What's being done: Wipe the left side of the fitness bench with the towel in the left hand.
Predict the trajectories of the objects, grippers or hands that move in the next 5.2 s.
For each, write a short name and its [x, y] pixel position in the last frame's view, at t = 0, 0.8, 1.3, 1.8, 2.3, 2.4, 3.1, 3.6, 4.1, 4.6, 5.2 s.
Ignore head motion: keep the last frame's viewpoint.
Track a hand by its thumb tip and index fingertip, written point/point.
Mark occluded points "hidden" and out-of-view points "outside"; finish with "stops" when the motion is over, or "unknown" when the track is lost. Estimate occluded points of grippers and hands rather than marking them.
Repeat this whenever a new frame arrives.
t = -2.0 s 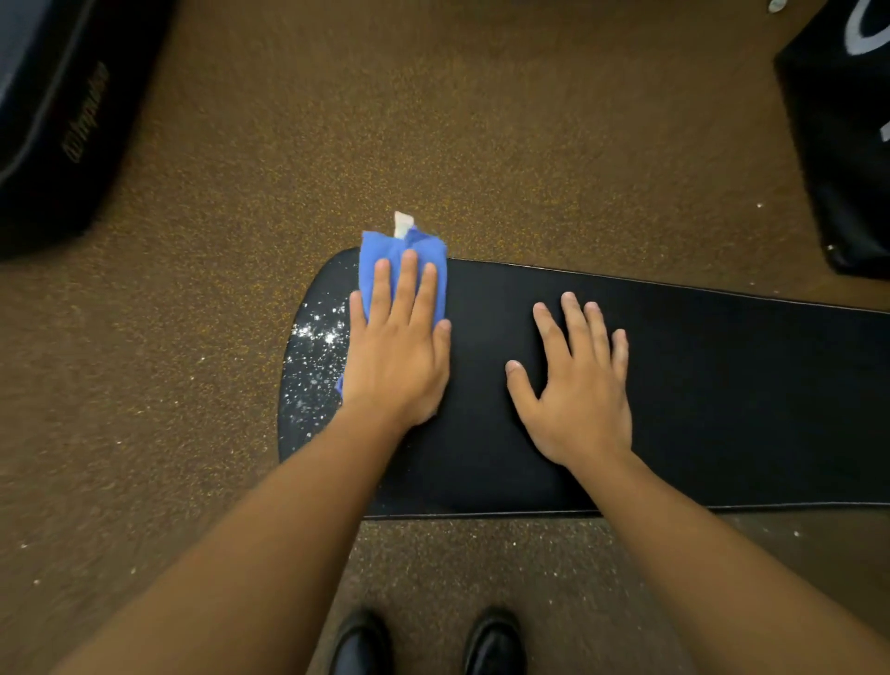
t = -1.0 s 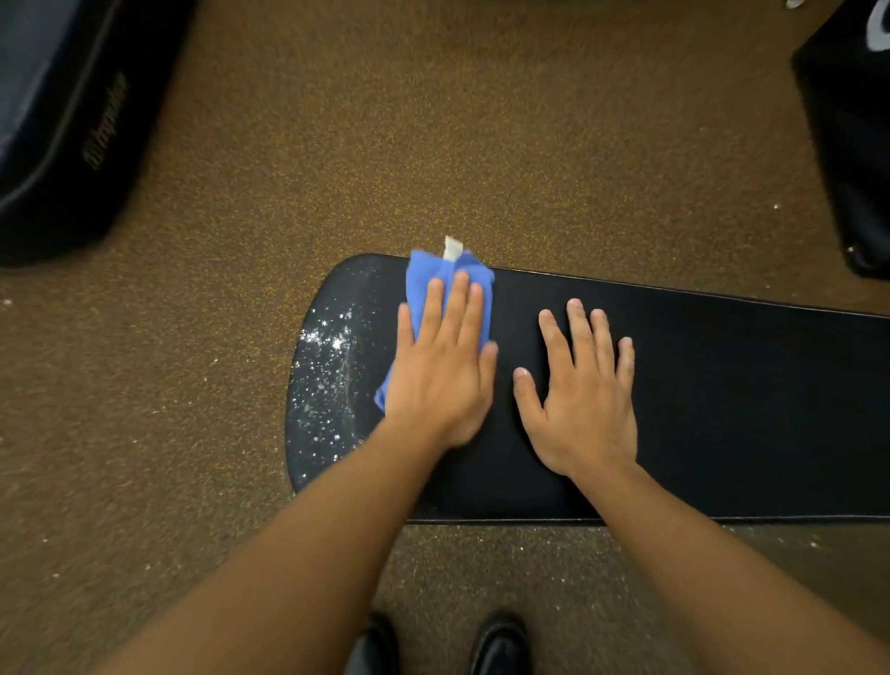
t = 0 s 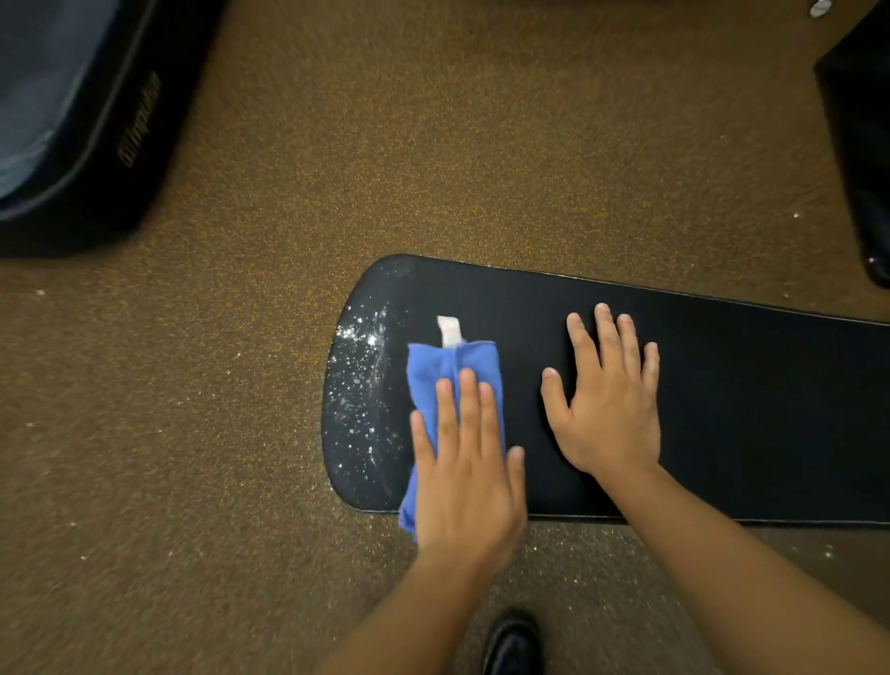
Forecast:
blue towel with white tag: [453, 438] [440, 307] [419, 324] [408, 341] [419, 299] [397, 302] [376, 369] [379, 312] [397, 334] [379, 375] [374, 356]
left hand: [507, 445]/[472, 387] [483, 307]/[458, 258] [460, 330]/[438, 276] [448, 348]/[429, 294] [453, 305]/[441, 252] [434, 299]/[415, 248] [420, 375]/[398, 322] [415, 316]/[395, 263] [427, 347]/[418, 294] [416, 386]/[400, 330] [413, 365]/[394, 313]
right hand: [555, 369]/[580, 319] [559, 369]/[580, 319] [490, 344]/[508, 290] [470, 359]/[485, 311] [474, 356]/[488, 310] [474, 357]/[488, 309] [476, 356]/[488, 308] [479, 357]/[488, 309] stops

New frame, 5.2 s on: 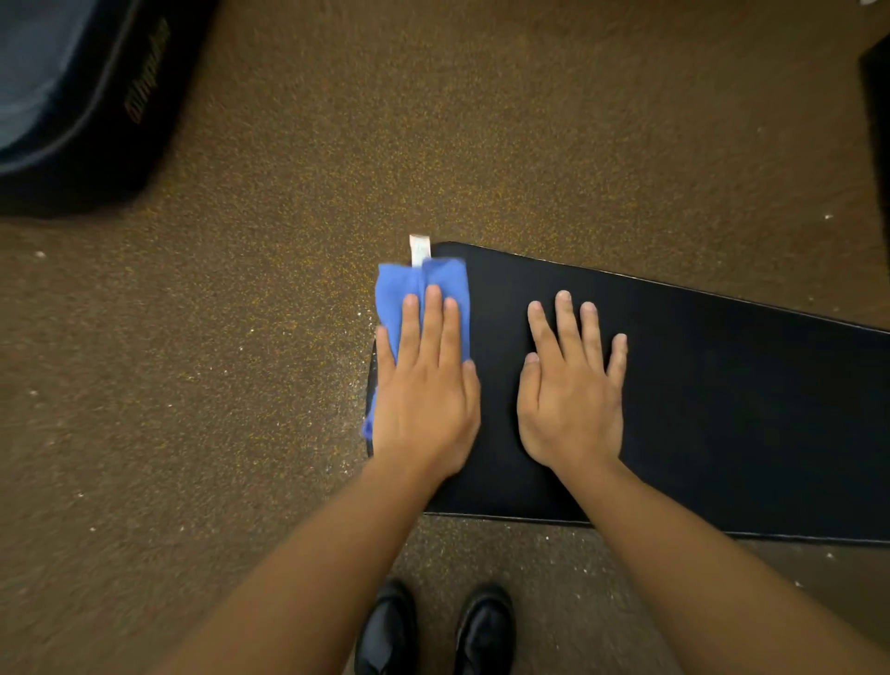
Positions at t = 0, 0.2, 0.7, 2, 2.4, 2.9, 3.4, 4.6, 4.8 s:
blue towel with white tag: [421, 349] [455, 367] [434, 399] [456, 333] [444, 383] [440, 415] [438, 373] [435, 390] [436, 387]
left hand: [464, 361]/[442, 304] [495, 384]/[485, 329] [476, 421]/[464, 360] [500, 340]/[484, 281] [496, 396]/[471, 336] [491, 434]/[468, 370] [493, 391]/[461, 328] [479, 412]/[463, 348] [476, 404]/[462, 341]
right hand: [537, 356]/[543, 305] [536, 356]/[543, 306] [535, 356]/[542, 306] [521, 356]/[543, 304] stops

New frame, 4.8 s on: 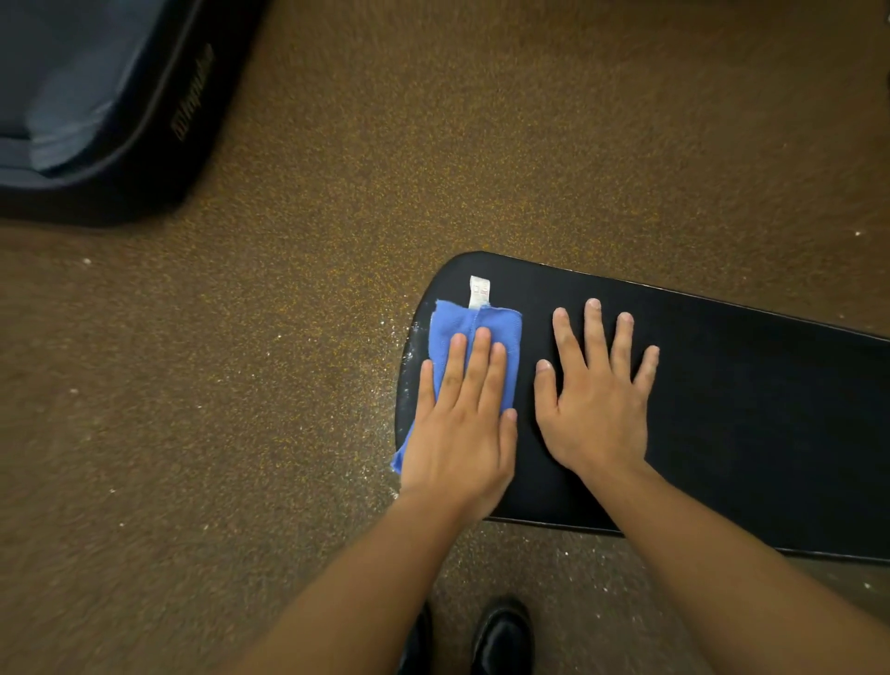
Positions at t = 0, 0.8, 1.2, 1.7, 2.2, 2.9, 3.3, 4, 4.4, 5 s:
blue towel with white tag: [466, 391] [448, 381] [459, 304] [451, 332] [436, 406] [444, 430] [459, 294] [452, 299] [461, 385] [438, 423]
left hand: [506, 408]/[492, 346] [484, 398]/[469, 339] [491, 320]/[483, 262] [485, 341]/[475, 286] [475, 426]/[457, 364] [490, 454]/[469, 394] [494, 297]/[486, 245] [486, 291]/[469, 241] [503, 405]/[494, 352] [478, 443]/[465, 383]
right hand: [548, 364]/[567, 315] [517, 380]/[533, 332] [516, 382]/[530, 333] [517, 383]/[533, 334] [517, 380]/[530, 330] [520, 381]/[532, 330] stops

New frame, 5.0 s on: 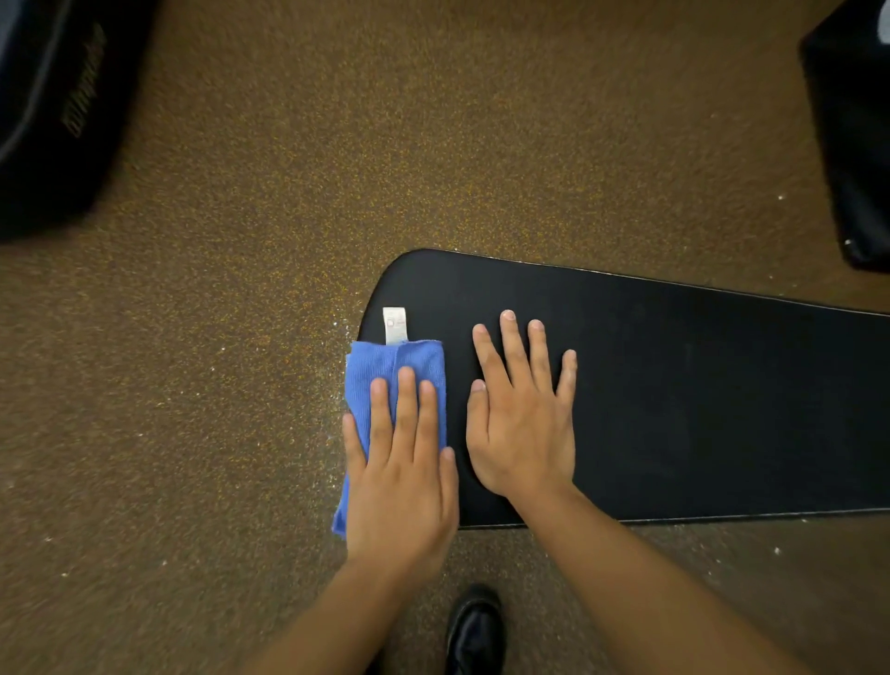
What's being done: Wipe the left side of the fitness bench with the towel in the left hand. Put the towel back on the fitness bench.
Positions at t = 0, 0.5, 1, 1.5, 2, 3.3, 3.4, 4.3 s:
blue towel with white tag: [395, 437] [378, 337] [383, 412] [393, 425] [387, 432] outside outside outside
left hand: [438, 453]/[420, 391] [419, 339]/[395, 284] [440, 410]/[410, 351] [392, 394]/[443, 346] [381, 386]/[400, 373] outside outside outside
right hand: [481, 381]/[486, 328] [482, 383]/[485, 328] [475, 384]/[485, 329] [413, 436]/[451, 420] [404, 431]/[434, 407] outside outside outside

